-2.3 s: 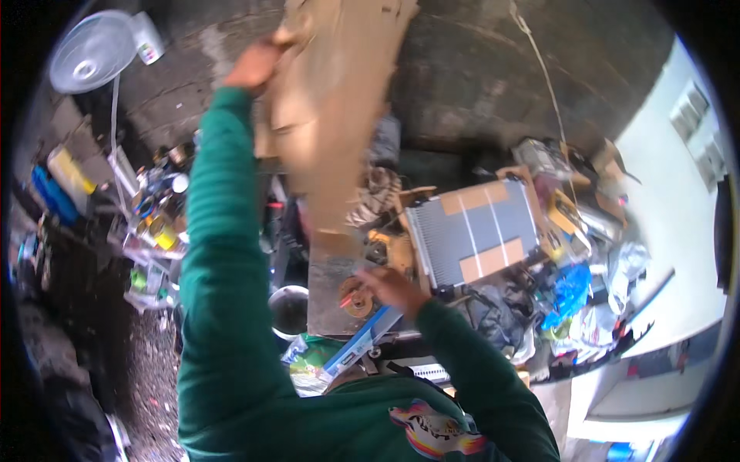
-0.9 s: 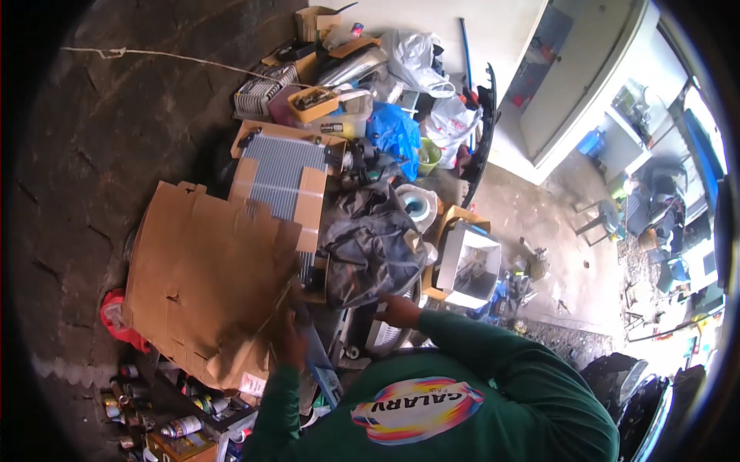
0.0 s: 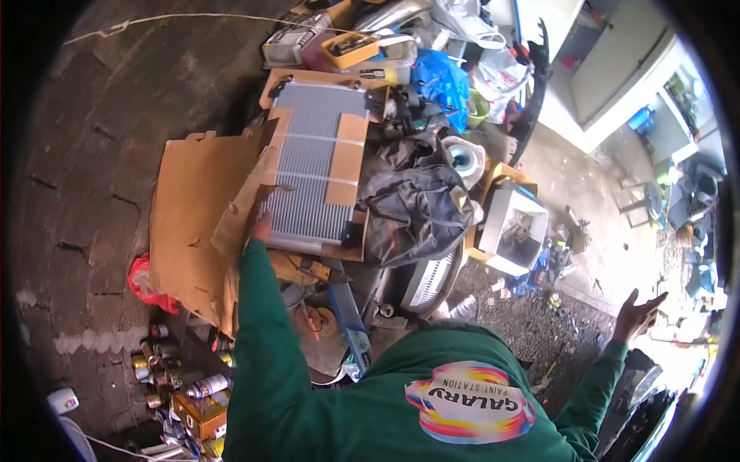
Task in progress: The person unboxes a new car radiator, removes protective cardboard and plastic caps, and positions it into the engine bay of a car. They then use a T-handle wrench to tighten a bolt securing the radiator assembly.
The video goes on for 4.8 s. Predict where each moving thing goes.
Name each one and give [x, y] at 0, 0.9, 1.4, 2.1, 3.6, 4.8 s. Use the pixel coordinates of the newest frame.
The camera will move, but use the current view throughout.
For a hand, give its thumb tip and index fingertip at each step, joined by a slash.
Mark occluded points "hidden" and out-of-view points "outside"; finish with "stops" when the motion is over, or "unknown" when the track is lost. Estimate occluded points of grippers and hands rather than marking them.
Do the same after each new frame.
flattened cardboard box lid: [208, 225] [191, 229] [151, 224] [175, 220] stops
car radiator in cardboard tray: [314, 164] [314, 164] [314, 164] [340, 137] [345, 132] [616, 291]
white packing strap: [318, 139] [318, 139] [318, 139] [348, 104] hidden [611, 269]
white packing strap: [310, 177] [310, 177] [310, 177] [337, 146] hidden [607, 303]
left hand: [273, 202]/[258, 205] [246, 212]/[243, 217] [214, 232]/[217, 205] [302, 240]/[299, 226] [344, 188]/[321, 134] [645, 337]/[648, 324]
right hand: [640, 288]/[666, 291] [547, 326]/[560, 315] [396, 266]/[403, 244] [303, 206]/[303, 190] [490, 312]/[487, 293] [483, 442]/[480, 448]

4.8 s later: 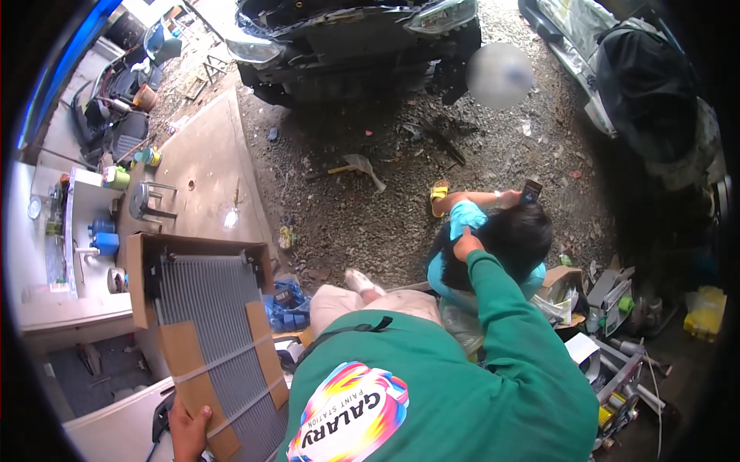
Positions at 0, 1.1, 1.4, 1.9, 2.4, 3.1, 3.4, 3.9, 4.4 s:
car radiator in cardboard tray: [217, 352] [209, 156] [235, 115] [253, 82] [239, 113] [230, 191] [238, 233] [276, 290] [277, 313]
white packing strap: [214, 363] hidden hidden [239, 93] [224, 123] [226, 193] [235, 227] hidden hidden
white packing strap: [243, 410] hidden hidden [208, 103] [196, 139] hidden hidden hidden hidden
left hand: [208, 409]/[196, 390] [176, 178]/[180, 169] [195, 121]/[198, 118] [219, 65]/[224, 63] [206, 104]/[214, 98] [203, 188]/[200, 189] [228, 242]/[221, 244] [287, 300]/[284, 309] [295, 317]/[301, 328]
right hand: [462, 244]/[472, 227] [442, 164]/[459, 179] [447, 160]/[474, 179] [454, 155]/[476, 177] [457, 156]/[473, 149] [452, 148]/[454, 147] [448, 125]/[447, 124] [349, 93]/[346, 95] [267, 147]/[269, 150]

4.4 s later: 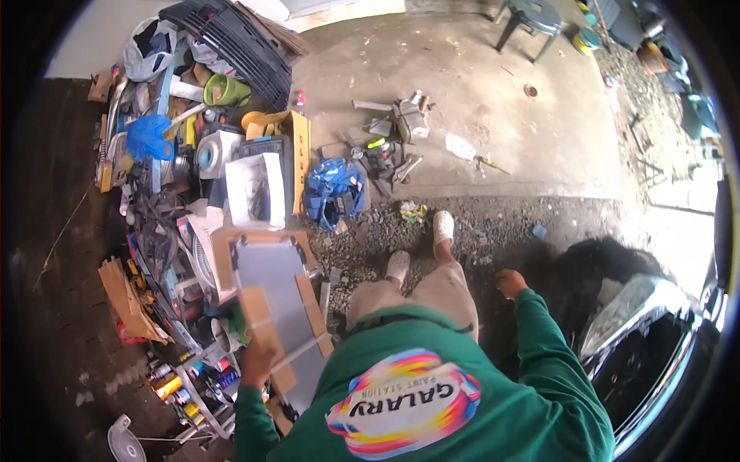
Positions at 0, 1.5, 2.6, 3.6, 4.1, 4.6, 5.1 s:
car radiator in cardboard tray: [281, 323] [342, 328] [335, 281] [338, 267] [334, 271] [335, 280] [330, 280]
small utility knife: hidden hidden [339, 224] [352, 217] [355, 225] [352, 247] [361, 249]
left hand: [275, 350]/[267, 343] [300, 350]/[297, 347] [323, 277]/[313, 267] [324, 260]/[314, 251] [320, 251]/[316, 252] [312, 251]/[311, 269] [297, 255]/[300, 265]
right hand: [499, 283]/[497, 278] [384, 140]/[384, 134] [355, 221]/[365, 225] [371, 211]/[361, 207] [367, 220]/[358, 218] [365, 242]/[359, 250] [386, 258]/[380, 259]

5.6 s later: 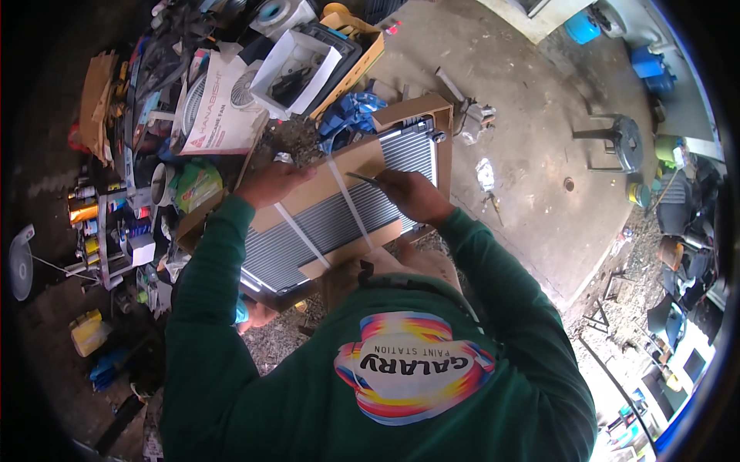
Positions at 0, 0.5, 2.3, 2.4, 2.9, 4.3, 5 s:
car radiator in cardboard tray: [326, 210] [326, 214] [328, 226] [328, 230] [330, 235] [332, 238] [328, 230]
small utility knife: [364, 179] [355, 186] [368, 203] [366, 200] [359, 200] [359, 227] [329, 231]
white packing strap: [350, 203] [349, 208] [354, 219] [354, 221] [358, 230] [362, 233] [356, 195]
white packing strap: [302, 234] [301, 238] [304, 246] [304, 248] [307, 253] [308, 255] [305, 247]
left hand: [312, 173]/[298, 186] [316, 181]/[304, 188] [344, 174]/[319, 186] [345, 176]/[318, 187] [349, 186]/[317, 198] [354, 190]/[324, 197] [345, 197]/[323, 176]
right hand: [384, 189]/[379, 181] [377, 190]/[362, 180] [377, 211]/[366, 210] [376, 203]/[367, 199] [376, 207]/[366, 197] [372, 238]/[358, 234] [350, 234]/[341, 229]

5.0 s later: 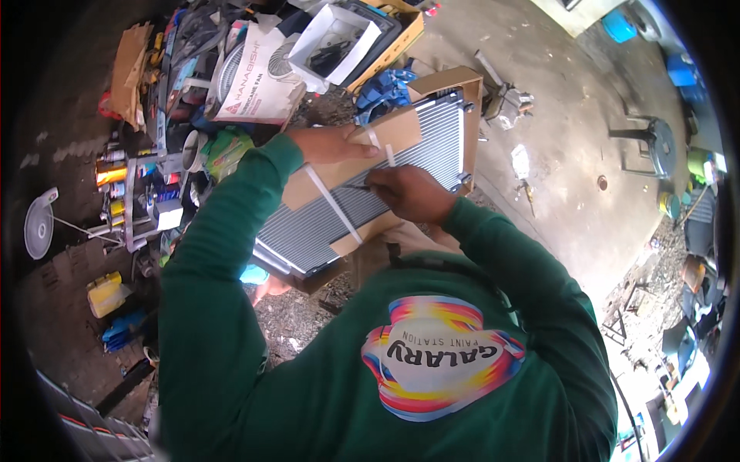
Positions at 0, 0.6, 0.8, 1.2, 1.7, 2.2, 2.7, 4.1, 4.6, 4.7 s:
car radiator in cardboard tray: [358, 188] [359, 189] [361, 187] [361, 185] [354, 177] [354, 183] [355, 181] [328, 160] [211, 130] [205, 134]
small utility knife: [360, 187] [339, 190] [342, 189] [339, 187] [356, 181] [336, 180] [334, 187] hidden [458, 201] [431, 186]
white packing strap: [390, 156] [391, 151] [393, 147] [397, 151] [382, 143] [387, 142] [394, 148] [422, 195] [503, 188] [477, 188]
white packing strap: [333, 204] [340, 211] [343, 209] [344, 207] [339, 198] [341, 202] [345, 205] [295, 225] [298, 202] [299, 198]
left hand: [379, 154]/[357, 137] [364, 154]/[349, 134] [368, 150]/[354, 135] [368, 141]/[355, 128] [353, 134]/[342, 126] [361, 138]/[349, 130] [365, 138]/[354, 133] [266, 187]/[264, 166] [151, 196]/[141, 184] [151, 199]/[141, 188]
right hand: [381, 192]/[372, 186] [356, 199]/[349, 193] [356, 192]/[350, 191] [348, 193]/[340, 194] [364, 188]/[355, 191] [348, 188]/[341, 187] [345, 193]/[339, 202] [463, 218]/[464, 213] [459, 208]/[461, 190] [430, 203]/[436, 181]

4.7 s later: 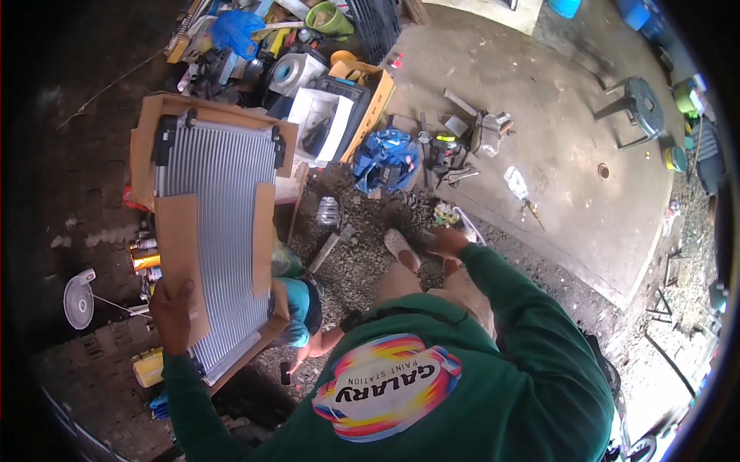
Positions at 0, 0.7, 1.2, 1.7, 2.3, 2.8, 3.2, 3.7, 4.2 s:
car radiator in cardboard tray: [220, 233] [202, 188] [187, 234] [239, 257] [256, 237] [272, 236] [275, 237] [270, 238] [268, 236]
small utility knife: [427, 236] [307, 206] hidden hidden [409, 228] [434, 231] [432, 225] [438, 231] [452, 182]
white packing strap: [305, 272] [310, 247] [398, 228] hidden hidden [421, 239] [422, 240] [425, 239] [420, 234]
left hand: [188, 284]/[179, 276] [169, 269]/[164, 258] [157, 277]/[151, 270] [213, 279]/[208, 276] [233, 263]/[228, 257] [249, 258]/[242, 255] [254, 261]/[246, 259] [252, 265]/[244, 260] [243, 263]/[237, 255]
right hand: [428, 251]/[431, 229] [295, 227]/[291, 220] [409, 199]/[418, 196] [417, 225]/[418, 224] [406, 218]/[405, 214] [433, 235]/[431, 234] [433, 228]/[428, 226] [436, 240]/[431, 239] [448, 220]/[462, 222]

